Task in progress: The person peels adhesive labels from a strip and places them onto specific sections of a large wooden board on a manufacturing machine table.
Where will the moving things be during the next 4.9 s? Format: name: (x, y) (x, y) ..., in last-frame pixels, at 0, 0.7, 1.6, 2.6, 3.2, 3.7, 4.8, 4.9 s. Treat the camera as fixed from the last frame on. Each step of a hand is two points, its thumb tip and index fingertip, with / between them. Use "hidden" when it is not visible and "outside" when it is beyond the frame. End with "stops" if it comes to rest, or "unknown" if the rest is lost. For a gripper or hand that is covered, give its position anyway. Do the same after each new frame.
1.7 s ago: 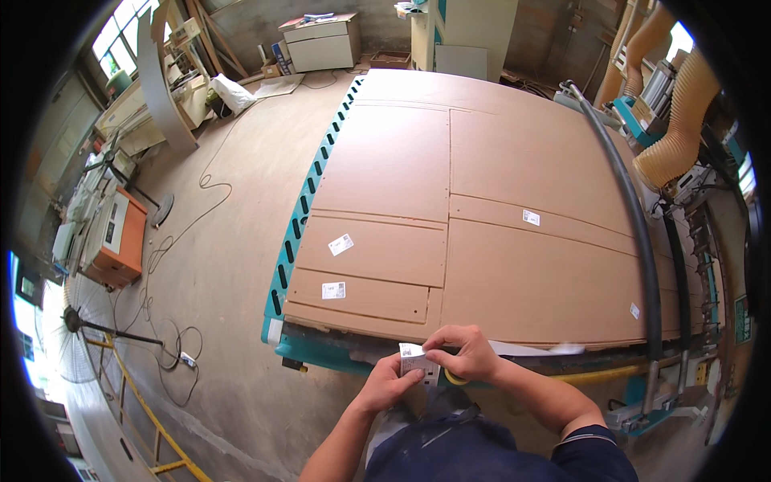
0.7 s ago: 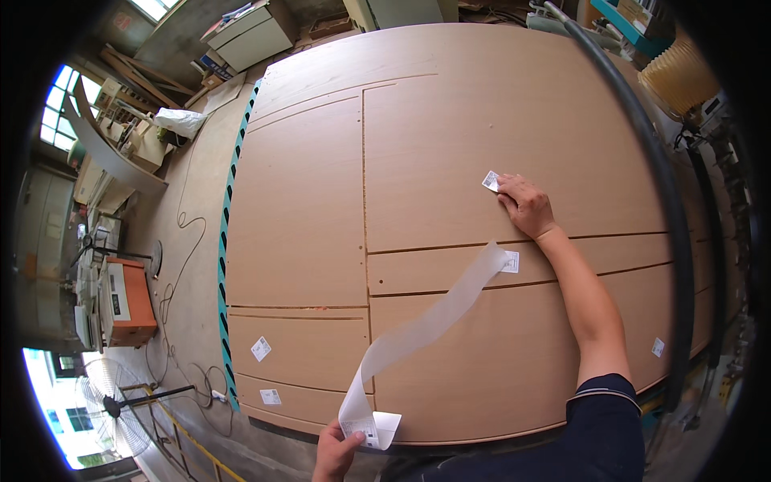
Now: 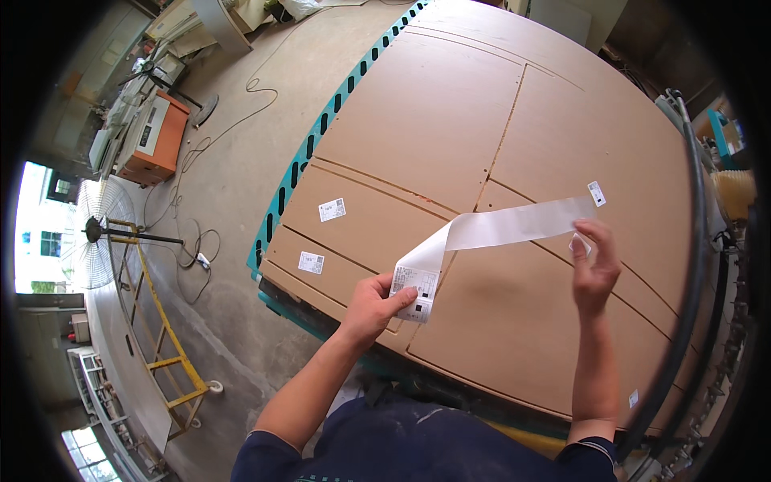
white label backing strip: (428, 265) (301, 332) (269, 285) (285, 361) (283, 365) (307, 414) (226, 408) (220, 412)
small white printed label: (414, 283) (223, 307) (409, 130) (374, 194) stops
left hand: (414, 290)/(420, 284) (308, 323)/(320, 313) (255, 300)/(263, 290) (251, 355)/(254, 353) (261, 353)/(260, 353) (258, 398)/(255, 391) (227, 409)/(229, 405) (228, 416)/(232, 412)
right hand: (573, 243)/(575, 229) (313, 303)/(316, 295) (452, 143)/(454, 136) (327, 388)/(332, 384) (355, 442)/(357, 440) (352, 478)/(351, 478) (226, 427)/(232, 428) (221, 424)/(225, 424)

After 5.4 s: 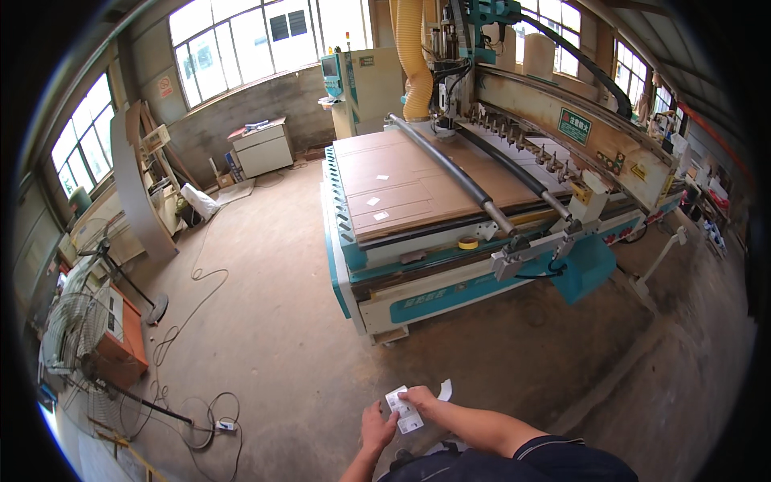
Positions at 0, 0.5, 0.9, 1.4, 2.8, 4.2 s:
white label backing strip: (406, 410) (422, 376) (445, 361) (445, 409) (433, 424) (456, 426)
left hand: (399, 412)/(386, 403) (504, 430)/(514, 396) (473, 420)/(460, 388) (504, 465)/(499, 429) (539, 477)/(530, 438) (539, 467)/(549, 431)
right hand: (397, 395)/(399, 398) (421, 363)/(427, 364) (444, 359)/(450, 358) (441, 393)/(447, 390) (438, 413)/(444, 409) (464, 417)/(469, 413)

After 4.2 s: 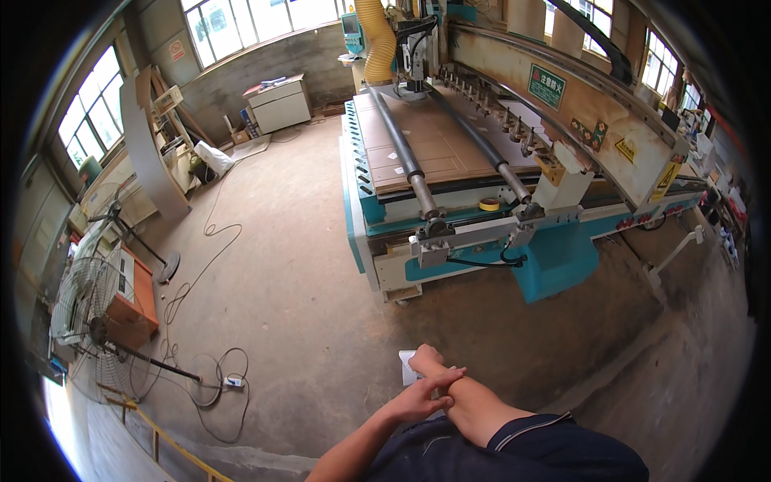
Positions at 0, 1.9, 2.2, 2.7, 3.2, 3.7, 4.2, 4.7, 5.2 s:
white label backing strip: (408, 366) (462, 366) (474, 359) (483, 337) (495, 338) (507, 334) (515, 330) (528, 340) (544, 317)
left hand: (452, 401)/(463, 371) (568, 377)/(552, 338) (546, 373)/(532, 340) (525, 355)/(519, 340) (568, 356)/(563, 345) (578, 357)/(577, 348) (587, 359)/(586, 354) (558, 346)/(559, 347) (573, 347)/(563, 326)
right hand: (415, 358)/(421, 357) (473, 344)/(474, 346) (474, 341)/(471, 345) (480, 324)/(480, 327) (493, 315)/(492, 320) (507, 312)/(507, 316) (515, 310)/(514, 314) (529, 314)/(529, 317) (526, 314)/(528, 316)

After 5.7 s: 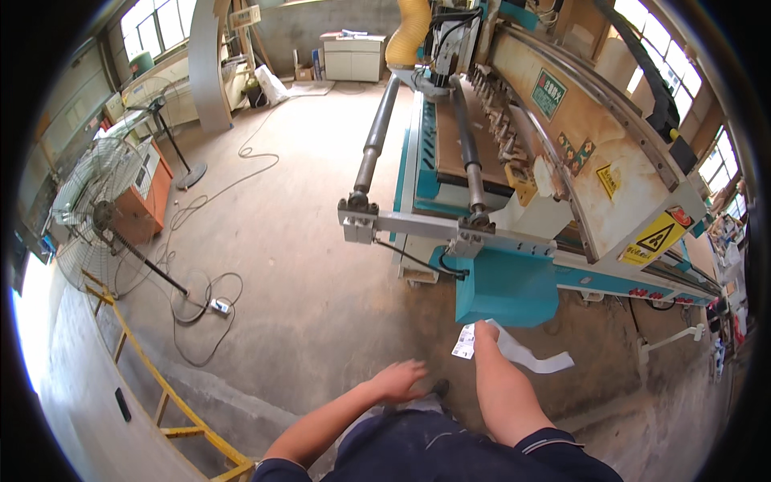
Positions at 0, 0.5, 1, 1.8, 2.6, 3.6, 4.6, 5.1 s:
white label backing strip: (496, 337) (494, 342) (480, 398) (465, 401) (473, 453) (467, 466) (432, 465) (404, 466)
left hand: (430, 389)/(430, 368) (368, 406)/(362, 398) (335, 441)/(334, 445) (347, 428)/(343, 427) (375, 468)/(368, 465) (380, 466)/(373, 460) (329, 460)/(326, 453) (301, 452)/(299, 444)
right hand: (474, 325)/(477, 331) (473, 333)/(479, 337) (475, 392)/(482, 394) (471, 405)/(477, 407) (475, 473)/(478, 475) (479, 470)/(480, 473) (441, 470)/(443, 472) (411, 468)/(415, 471)

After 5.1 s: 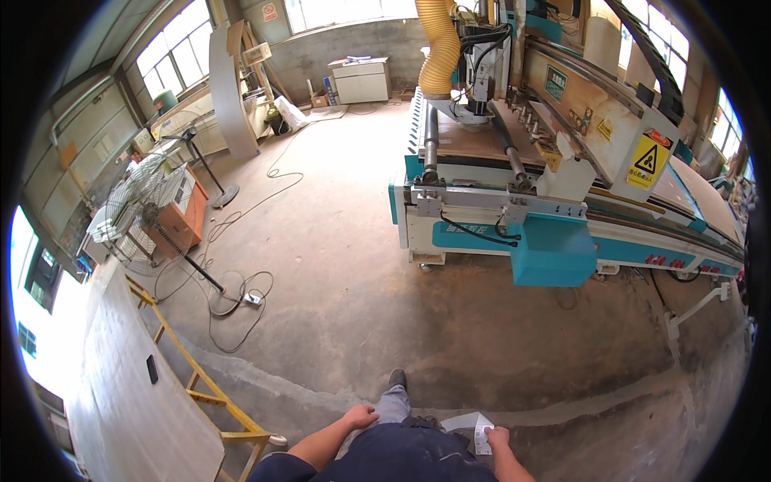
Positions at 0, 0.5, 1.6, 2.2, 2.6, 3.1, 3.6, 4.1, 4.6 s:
white label backing strip: (477, 429) (463, 431) (465, 421) (462, 428) (458, 432) stops
left hand: (378, 416)/(373, 411) (360, 414)/(358, 410) stops
right hand: (485, 429)/(488, 433) (472, 430)/(475, 434) (474, 420)/(480, 425) (470, 426)/(473, 430) (465, 429)/(468, 433) stops

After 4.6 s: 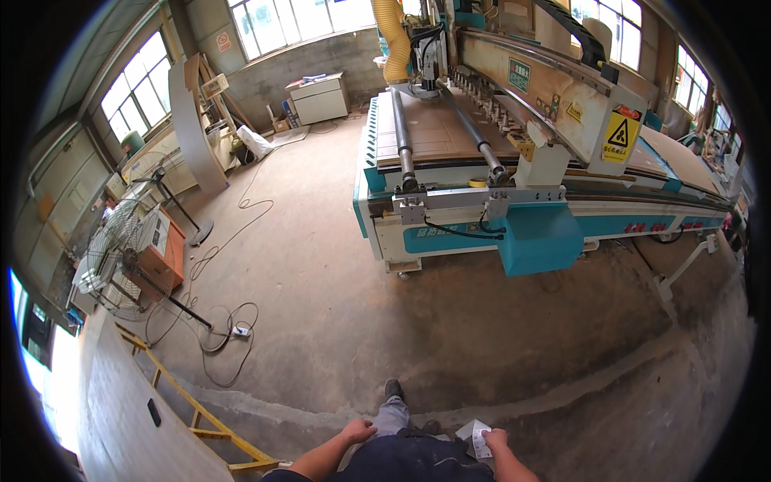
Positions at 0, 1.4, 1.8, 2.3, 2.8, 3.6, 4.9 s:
white label backing strip: (477, 436) (516, 426) (529, 421) (544, 417) (549, 415) (546, 417) (410, 338)
right hand: (482, 432)/(485, 436) (521, 421)/(524, 425) (534, 417)/(537, 422) (545, 413)/(548, 417) (550, 413)/(554, 416) (548, 413)/(551, 416) (409, 333)/(414, 336)

